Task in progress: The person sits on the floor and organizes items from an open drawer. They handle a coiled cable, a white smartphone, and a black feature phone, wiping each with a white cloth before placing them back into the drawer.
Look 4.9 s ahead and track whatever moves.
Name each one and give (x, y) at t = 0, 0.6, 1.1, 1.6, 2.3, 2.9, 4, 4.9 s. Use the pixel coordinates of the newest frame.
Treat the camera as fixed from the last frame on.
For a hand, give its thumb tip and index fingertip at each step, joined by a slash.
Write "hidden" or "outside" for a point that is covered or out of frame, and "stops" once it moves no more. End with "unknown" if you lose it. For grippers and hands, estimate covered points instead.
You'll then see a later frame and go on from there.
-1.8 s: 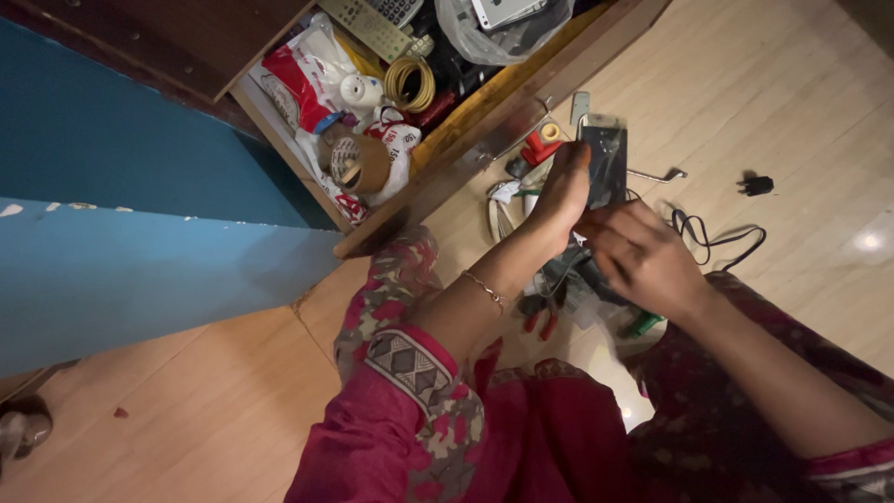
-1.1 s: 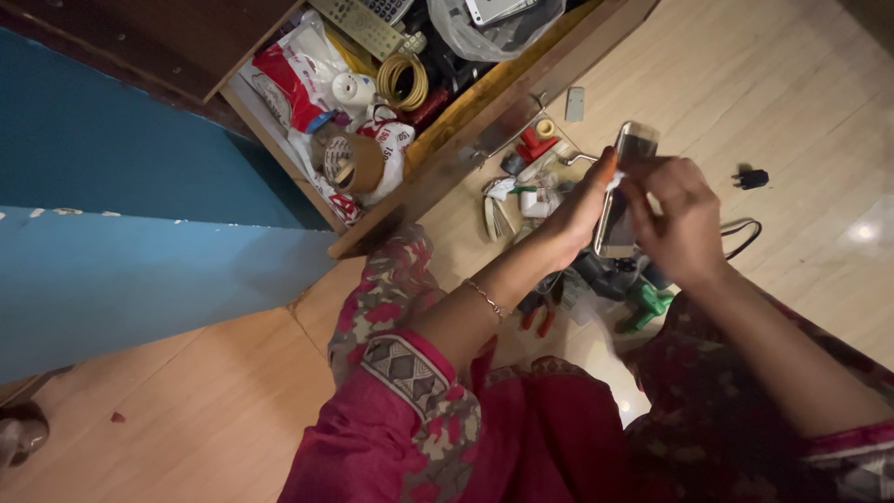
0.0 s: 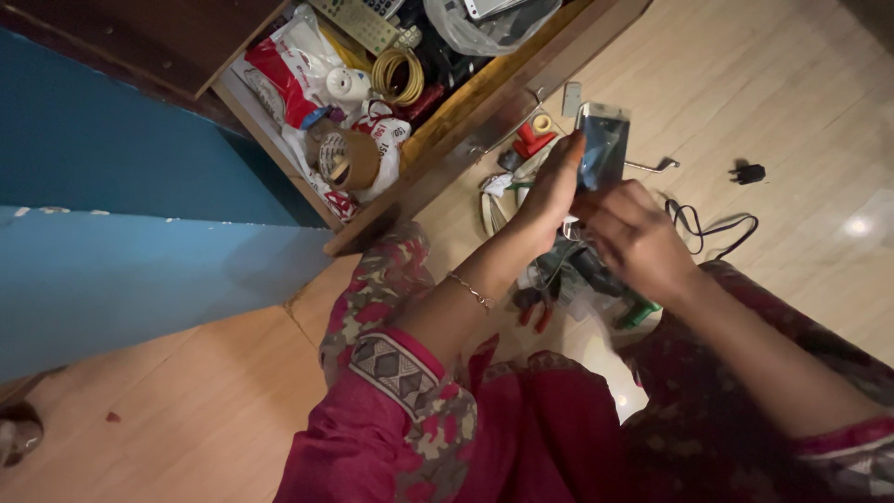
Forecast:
gold smartphone with cracked screen: (598, 165) (590, 155) (595, 155) (598, 152) (615, 176) (612, 207) (608, 170) (590, 159)
small white wiping cloth: (571, 222) (574, 220) (595, 220) (601, 186) (659, 123) (620, 146) (603, 167) (564, 224)
left hand: (575, 137)/(590, 136) (601, 144)/(590, 134) (606, 155)/(593, 134) (608, 147)/(598, 131) (613, 158)/(617, 151) (619, 167)/(624, 152) (590, 145)/(600, 138) (565, 134)/(581, 133)
right hand: (599, 239)/(583, 218) (617, 251)/(591, 217) (618, 237)/(620, 228) (619, 199)/(617, 182) (675, 132)/(674, 119) (634, 154)/(628, 136) (624, 189)/(612, 163) (589, 240)/(573, 222)

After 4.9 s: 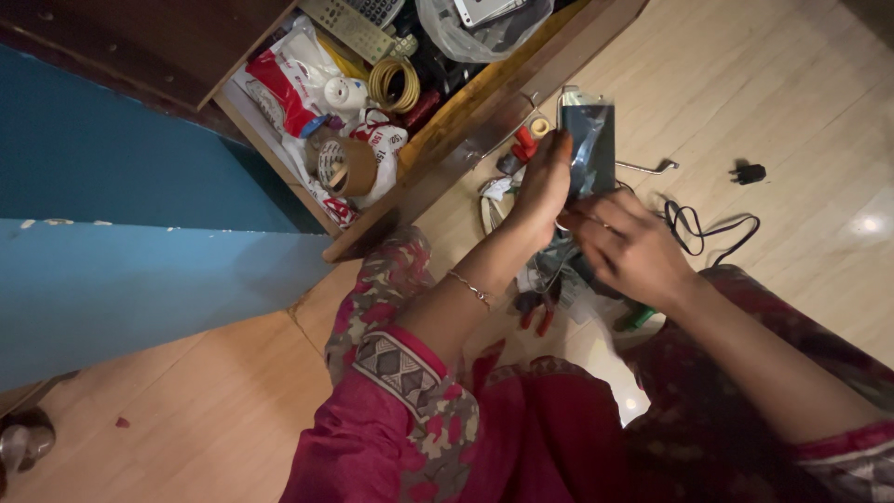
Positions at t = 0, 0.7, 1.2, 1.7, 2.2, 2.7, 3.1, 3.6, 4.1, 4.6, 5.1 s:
gold smartphone with cracked screen: (588, 159) (572, 149) (579, 152) (585, 154) (590, 162) (596, 162) (609, 172) (607, 175) (621, 195) (612, 167) (615, 175)
small white wiping cloth: (562, 225) (583, 217) (569, 215) (567, 210) (597, 187) (584, 197) (618, 163) (598, 166) (643, 135) (650, 147) (650, 188)
left hand: (562, 135)/(579, 134) (545, 123)/(555, 120) (554, 128)/(568, 123) (558, 133)/(565, 126) (565, 134)/(576, 128) (570, 139)/(576, 134) (580, 143)/(597, 144) (584, 150)/(599, 147) (620, 170)/(620, 162) (595, 145)/(613, 142) (603, 147)/(596, 135)
right hand: (587, 241)/(571, 223) (613, 231)/(601, 211) (593, 225)/(585, 210) (591, 231)/(581, 207) (620, 207)/(605, 175) (606, 209)/(589, 183) (641, 170)/(628, 147) (618, 183)/(609, 160) (662, 146)/(657, 131) (652, 163)/(641, 150) (627, 189)/(620, 183)

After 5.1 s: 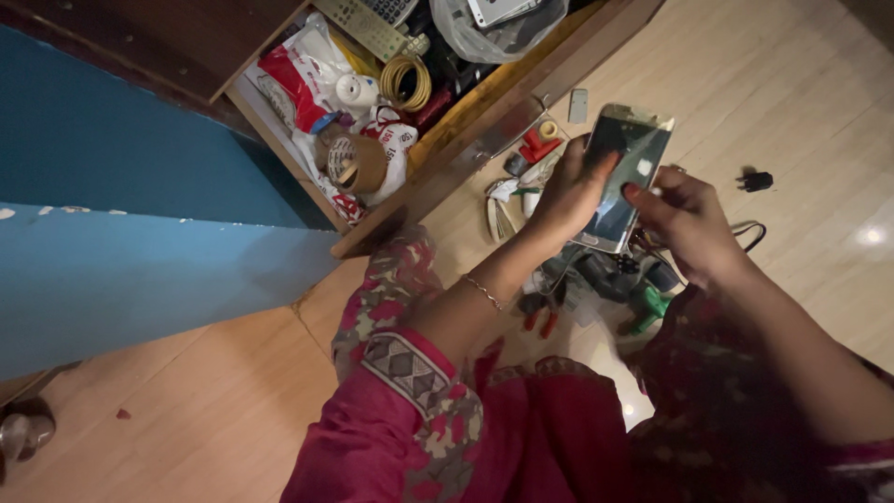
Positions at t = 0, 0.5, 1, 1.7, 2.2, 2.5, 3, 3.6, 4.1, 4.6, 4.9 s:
gold smartphone with cracked screen: (622, 179) (624, 170) (603, 155) (596, 152) (604, 156) (608, 158) (612, 165) (603, 151) (634, 178) (624, 177) (625, 182)
small white wiping cloth: (657, 191) (646, 181) (596, 180) (573, 234) (588, 213) (586, 215) (599, 202) (615, 184) (620, 182) (647, 159) (634, 158)
left hand: (610, 151)/(603, 138) (625, 169)/(612, 144) (588, 151)/(598, 149) (572, 138)/(578, 141) (575, 140)/(585, 152) (581, 141)/(585, 151) (586, 152)/(598, 160) (572, 126)/(590, 139) (613, 154)/(622, 167) (633, 182)/(617, 178) (635, 201)/(623, 177)
right hand: (634, 193)/(626, 186) (629, 186)/(638, 166) (610, 213)/(598, 168) (600, 245)/(589, 230) (615, 225)/(594, 201) (607, 223)/(598, 204) (594, 226)/(590, 205) (631, 192)/(622, 173) (632, 184)/(632, 162) (664, 162)/(659, 152) (651, 170)/(649, 152)

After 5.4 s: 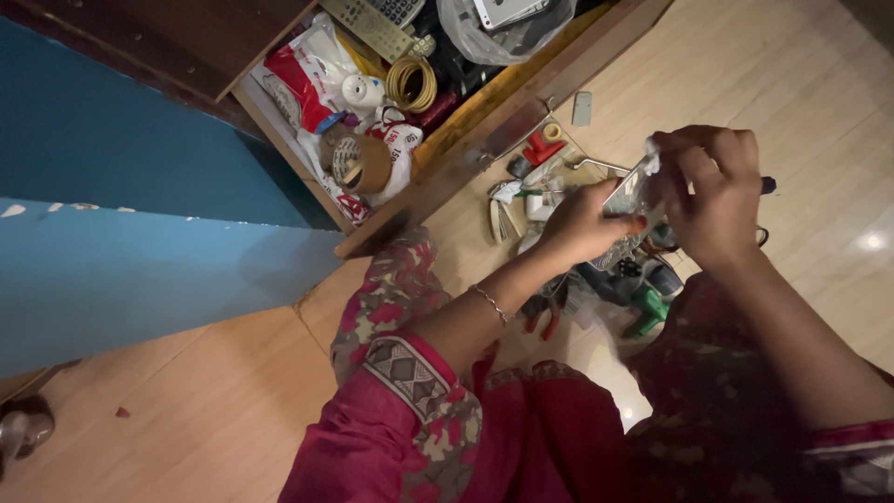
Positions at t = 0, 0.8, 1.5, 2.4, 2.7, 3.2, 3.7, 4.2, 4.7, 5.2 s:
gold smartphone with cracked screen: (630, 204) (628, 186) (611, 168) (621, 171) (621, 171) (628, 171) (622, 172) (636, 177) (627, 173) (614, 164)
small white wiping cloth: (651, 156) (672, 153) (624, 188) (639, 188) (633, 193) (648, 185) (628, 197) (649, 179) (623, 208) (639, 183)
left hand: (647, 223)/(627, 185) (637, 206)/(628, 179) (625, 164)/(618, 167) (635, 173)/(617, 176) (633, 169)/(619, 177) (644, 174)/(617, 169) (626, 163)/(626, 172) (629, 169)/(635, 178) (617, 158)/(624, 174) (620, 154)/(608, 156)
right hand: (668, 169)/(662, 147) (685, 161)/(687, 149) (640, 199)/(635, 181) (623, 198)/(651, 164) (620, 200)/(652, 164) (641, 194)/(647, 170) (623, 207)/(623, 185) (639, 185)/(649, 164) (615, 214)/(612, 194) (644, 194)/(642, 175)

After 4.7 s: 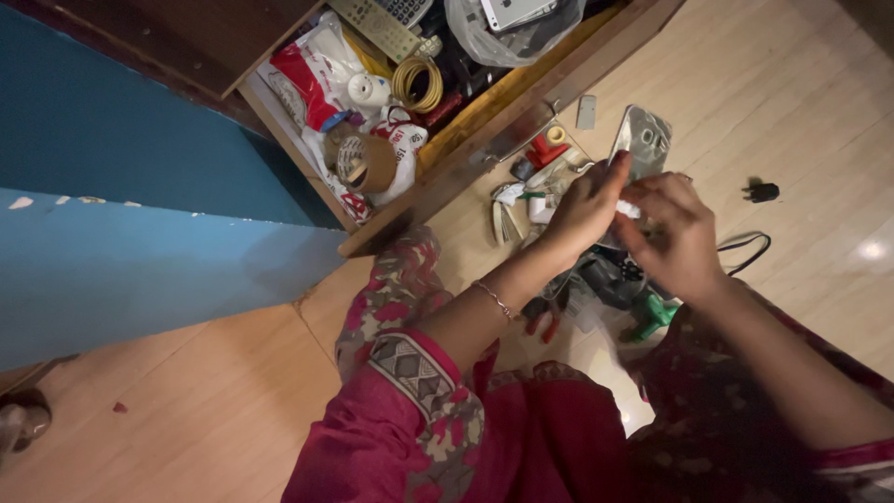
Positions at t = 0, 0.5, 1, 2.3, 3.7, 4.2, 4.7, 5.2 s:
gold smartphone with cracked screen: (633, 175) (619, 165) (600, 147) (607, 162) (585, 135) (597, 149) (543, 30) outside
small white wiping cloth: (629, 210) (644, 185) (618, 215) (647, 190) hidden hidden hidden hidden
left hand: (623, 159)/(629, 175) (626, 156)/(614, 157) (602, 138)/(598, 139) (602, 142)/(605, 158) (547, 140)/(543, 132) (537, 195)/(529, 172) (537, 195)/(518, 178) (537, 177)/(518, 161)
right hand: (620, 216)/(618, 195) (649, 196)/(648, 177) (619, 226)/(613, 204) (638, 202)/(643, 183) (610, 173)/(597, 181) (634, 159)/(642, 162) (576, 60)/(582, 53) (526, 24)/(531, 8)

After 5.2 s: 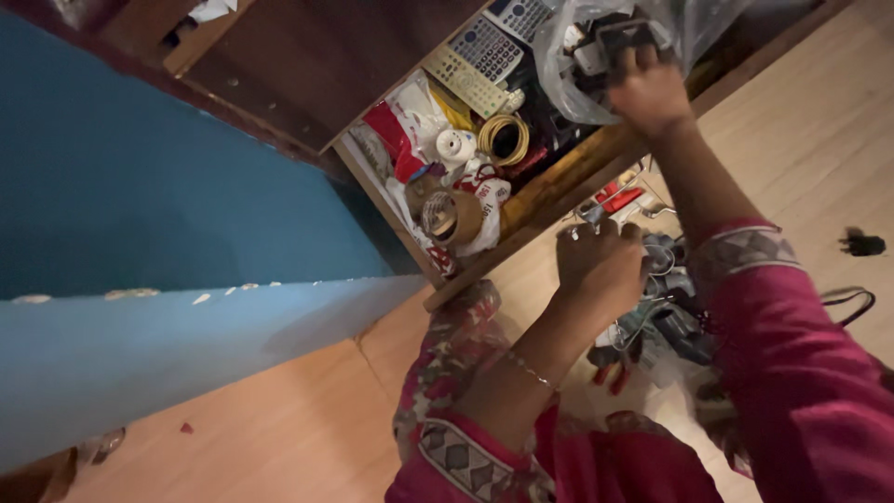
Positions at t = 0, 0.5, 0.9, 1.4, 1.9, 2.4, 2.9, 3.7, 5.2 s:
gold smartphone with cracked screen: (627, 45) (618, 39) (620, 39) (614, 37) (621, 65) (612, 71) (612, 71) (612, 71) hidden
left hand: (649, 263)/(626, 242) (643, 266)/(620, 244) (640, 267)/(619, 244) (642, 270)/(619, 243) (637, 255)/(620, 249) (619, 262)/(615, 249) (644, 257)/(609, 260) (607, 285)/(613, 266) (597, 306)/(566, 296)
right hand: (623, 86)/(630, 71) (600, 95)/(609, 82) (592, 93)/(609, 81) (613, 82)/(615, 72) (613, 94)/(622, 80) (631, 81)/(643, 76) (675, 147)/(668, 135) (803, 390)/(801, 331) (888, 355)/(885, 349)

